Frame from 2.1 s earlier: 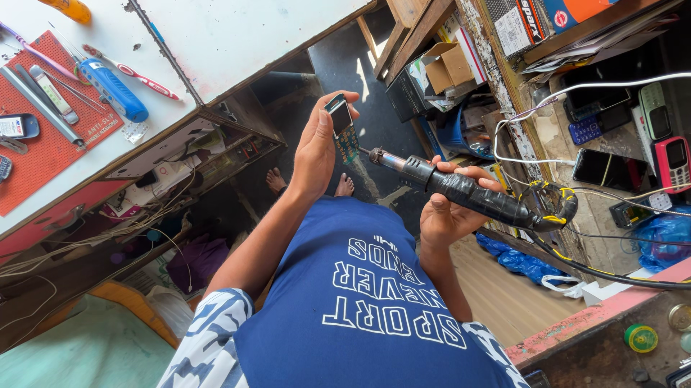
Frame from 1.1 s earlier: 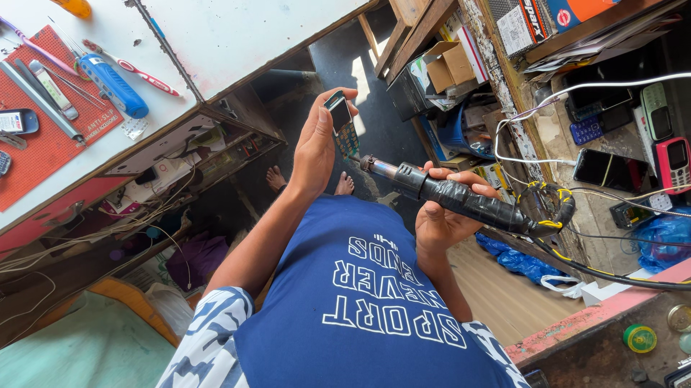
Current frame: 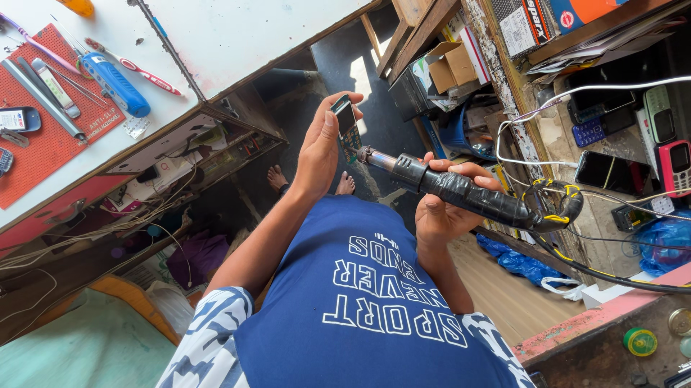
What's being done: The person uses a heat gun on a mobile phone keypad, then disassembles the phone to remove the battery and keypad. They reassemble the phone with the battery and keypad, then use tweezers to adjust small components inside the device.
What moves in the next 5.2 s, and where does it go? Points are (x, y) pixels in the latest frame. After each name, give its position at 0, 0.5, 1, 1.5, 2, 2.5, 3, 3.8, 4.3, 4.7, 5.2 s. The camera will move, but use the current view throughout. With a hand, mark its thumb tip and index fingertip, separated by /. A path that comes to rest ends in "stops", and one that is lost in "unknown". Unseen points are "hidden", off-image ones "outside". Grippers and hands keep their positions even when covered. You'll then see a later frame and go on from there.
black taped heat gun: (452, 189) (455, 185) (458, 182) (460, 180) (461, 181) (466, 180) (466, 180) (463, 187) (461, 188) (457, 191) (452, 194)
right hand: (429, 199)/(478, 180) (431, 196)/(481, 177) (433, 193)/(484, 175) (433, 189)/(486, 173) (436, 192)/(486, 174) (439, 188)/(490, 172) (439, 188)/(491, 172) (439, 193)/(486, 179) (436, 194)/(485, 181) (433, 198)/(479, 183) (429, 204)/(475, 185)

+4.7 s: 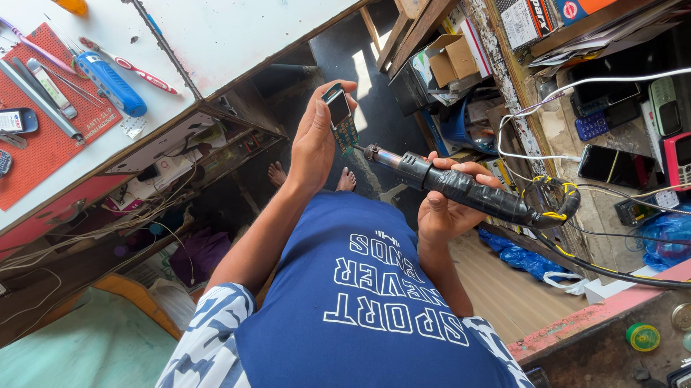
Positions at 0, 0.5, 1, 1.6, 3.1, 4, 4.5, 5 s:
right hand: (432, 194)/(478, 178) (428, 200)/(474, 180) (427, 199)/(475, 178) (426, 193)/(477, 171) (426, 198)/(473, 176) (430, 192)/(476, 173) (430, 190)/(479, 170) (431, 185)/(484, 165)

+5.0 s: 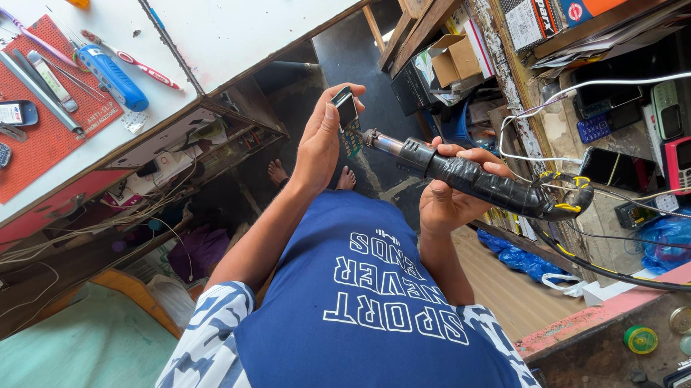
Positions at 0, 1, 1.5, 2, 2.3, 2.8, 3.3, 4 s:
green phone circuit board with screen: (349, 120) (349, 121) (346, 116) (348, 116) (350, 120) (362, 115) (353, 114) (371, 112)
black taped heat gun: (463, 175) (468, 171) (464, 180) (459, 186) (467, 177) (478, 187) (614, 198) outside
left hand: (326, 103)/(359, 91) (325, 102)/(360, 90) (322, 95)/(355, 84) (325, 97)/(359, 85) (329, 101)/(361, 90) (340, 97)/(370, 85) (325, 92)/(354, 81) (358, 76)/(384, 77)
right hand: (436, 185)/(490, 166) (440, 180)/(494, 163) (439, 188)/(488, 172) (435, 198)/(483, 177) (439, 186)/(492, 169) (450, 196)/(503, 176) (660, 217)/(662, 193) outside

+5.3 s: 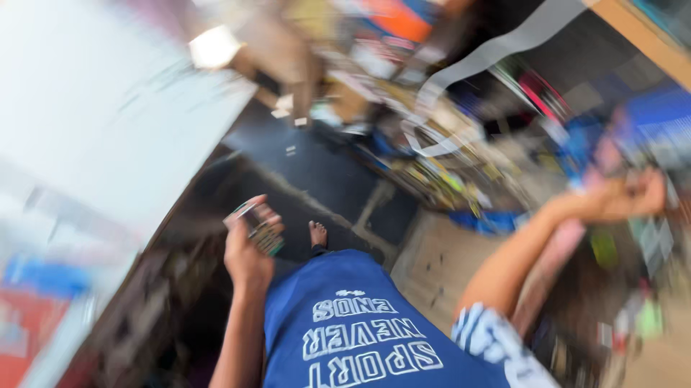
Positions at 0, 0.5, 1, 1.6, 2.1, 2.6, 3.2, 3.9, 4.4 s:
green phone circuit board with screen: (258, 228) (255, 317) (214, 361) outside outside outside outside outside outside
left hand: (233, 216)/(259, 200) (240, 305)/(263, 299) (202, 360)/(218, 347) outside outside outside/(179, 384) outside outside outside
right hand: (648, 172)/(658, 169) (294, 326)/(287, 327) (235, 340)/(228, 339) (237, 292)/(235, 292) (153, 276)/(147, 275) (117, 262)/(110, 260) outside outside outside

